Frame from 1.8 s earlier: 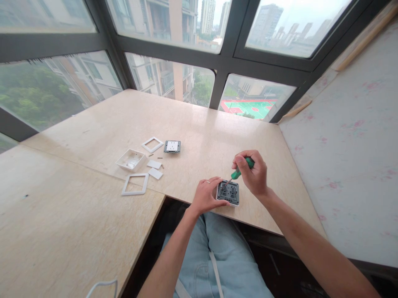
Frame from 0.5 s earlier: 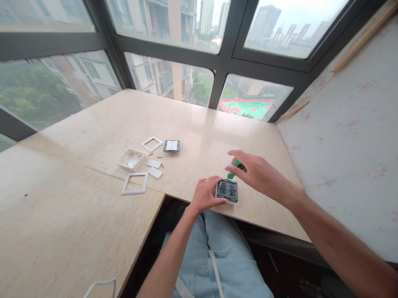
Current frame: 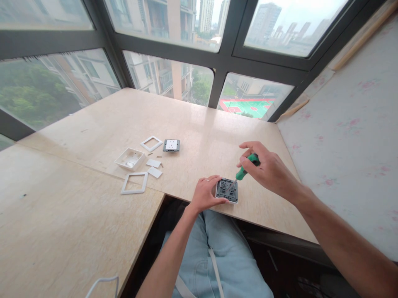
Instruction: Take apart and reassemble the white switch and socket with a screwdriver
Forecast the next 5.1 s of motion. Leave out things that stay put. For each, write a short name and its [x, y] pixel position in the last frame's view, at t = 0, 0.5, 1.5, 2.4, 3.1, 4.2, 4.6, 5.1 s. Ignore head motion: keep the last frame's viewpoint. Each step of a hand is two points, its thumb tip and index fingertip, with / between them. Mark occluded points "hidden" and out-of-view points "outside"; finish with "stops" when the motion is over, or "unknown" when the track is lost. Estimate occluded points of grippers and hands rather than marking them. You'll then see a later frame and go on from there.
green-handled screwdriver: [243, 172] [245, 190] [243, 196] [241, 196] [242, 196] [274, 201] [261, 181] [253, 166]
left hand: [231, 203]/[224, 178] [220, 187]/[223, 184] [220, 188]/[220, 189] [222, 186]/[218, 185] [222, 185]/[220, 185] [228, 205]/[220, 175] [226, 203]/[216, 172] [227, 206]/[221, 177]
right hand: [242, 158]/[238, 149] [233, 196]/[232, 180] [232, 202]/[232, 179] [231, 201]/[232, 180] [233, 202]/[232, 180] [224, 188]/[222, 190] [221, 187]/[221, 190] [224, 189]/[225, 193]

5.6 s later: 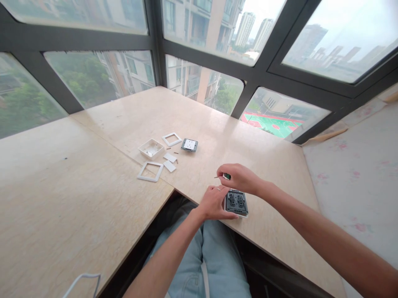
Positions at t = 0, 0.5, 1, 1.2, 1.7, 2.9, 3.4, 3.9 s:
green-handled screwdriver: [227, 176] [223, 171] [220, 167] [242, 190] [302, 217] hidden hidden hidden
dark grey switch module: [236, 202] [232, 206] [236, 202] [235, 201] [235, 202] [214, 166] [194, 161] [194, 159]
white plastic back box: [236, 215] [232, 215] [236, 215] [234, 213] [233, 214] [183, 175] [174, 170] [173, 170]
small metal screw: [216, 177] [182, 162] [178, 160] [178, 160] [178, 160] hidden hidden hidden
left hand: [237, 218]/[233, 192] [238, 217]/[229, 197] [238, 218]/[233, 190] [238, 218]/[233, 190] [237, 217]/[232, 187] [188, 182]/[174, 167] [172, 180]/[164, 168] [199, 190]/[203, 183]
right hand: [222, 178]/[220, 180] [180, 162]/[182, 160] [211, 177]/[211, 167] [240, 208]/[229, 186] [243, 214]/[235, 194] [215, 176]/[218, 170] [195, 167]/[197, 157] unknown

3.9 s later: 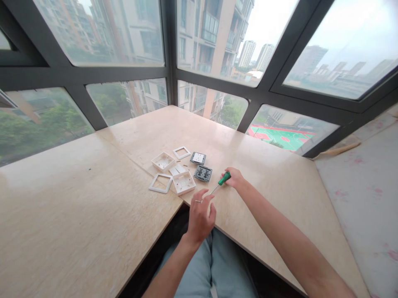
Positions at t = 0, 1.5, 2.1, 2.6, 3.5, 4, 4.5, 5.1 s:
white plastic back box: [183, 183] [183, 183] [183, 183] [183, 183] [183, 183] [184, 183] [187, 180] [270, 221]
left hand: [208, 203]/[213, 196] [234, 199]/[236, 198] [234, 200]/[237, 200] [233, 200]/[236, 201] [225, 197]/[226, 198] [186, 194]/[177, 171] [187, 192]/[180, 169] [263, 236]/[264, 203]

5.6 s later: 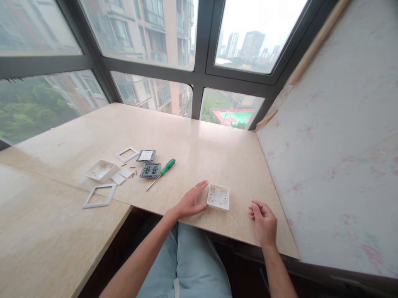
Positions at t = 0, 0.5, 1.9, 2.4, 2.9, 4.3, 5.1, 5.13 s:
dark grey switch module: [150, 171] [150, 171] [150, 171] [150, 171] [151, 171] [210, 183] [221, 197] [221, 197]
left hand: [207, 207]/[209, 183] [197, 201]/[201, 193] [191, 193]/[196, 193] [190, 197]/[195, 197] [152, 175]/[153, 162] [208, 195]/[215, 168] [220, 208]/[228, 183] [220, 208]/[228, 184]

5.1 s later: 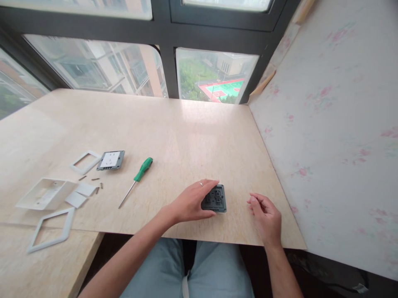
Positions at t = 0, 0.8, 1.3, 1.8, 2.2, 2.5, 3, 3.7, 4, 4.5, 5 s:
dark grey switch module: [214, 198] [211, 197] [210, 202] stops
white plastic back box: [215, 210] [211, 210] [210, 216] stops
left hand: [214, 215]/[221, 183] [208, 218]/[208, 179] [207, 222]/[203, 184] [207, 221]/[204, 186] [206, 222]/[204, 184] [206, 222]/[204, 184] [206, 223]/[203, 185] [206, 224]/[204, 186] [203, 211]/[204, 186] [201, 201]/[205, 186] [202, 202]/[203, 184]
right hand: [252, 198]/[249, 196] [235, 202]/[236, 190] [213, 217]/[218, 186] [212, 218]/[217, 189] stops

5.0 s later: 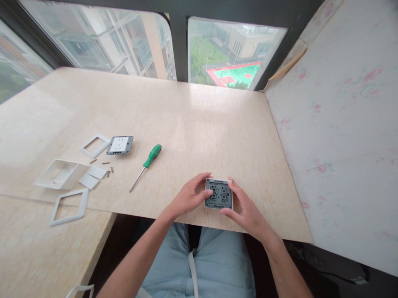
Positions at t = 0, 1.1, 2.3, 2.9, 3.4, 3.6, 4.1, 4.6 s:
left hand: [213, 191]/[213, 174] [215, 204]/[212, 177] [214, 210]/[215, 177] [213, 211]/[215, 178] [218, 221]/[213, 177] [202, 190]/[204, 174] [199, 184]/[205, 177] [199, 186]/[205, 179]
right hand: [222, 210]/[227, 182] [224, 209]/[230, 181] [226, 213]/[232, 185] [226, 213]/[232, 184] [240, 203]/[240, 187] [235, 197]/[238, 186] [111, 178]/[107, 172] [113, 176]/[117, 171]

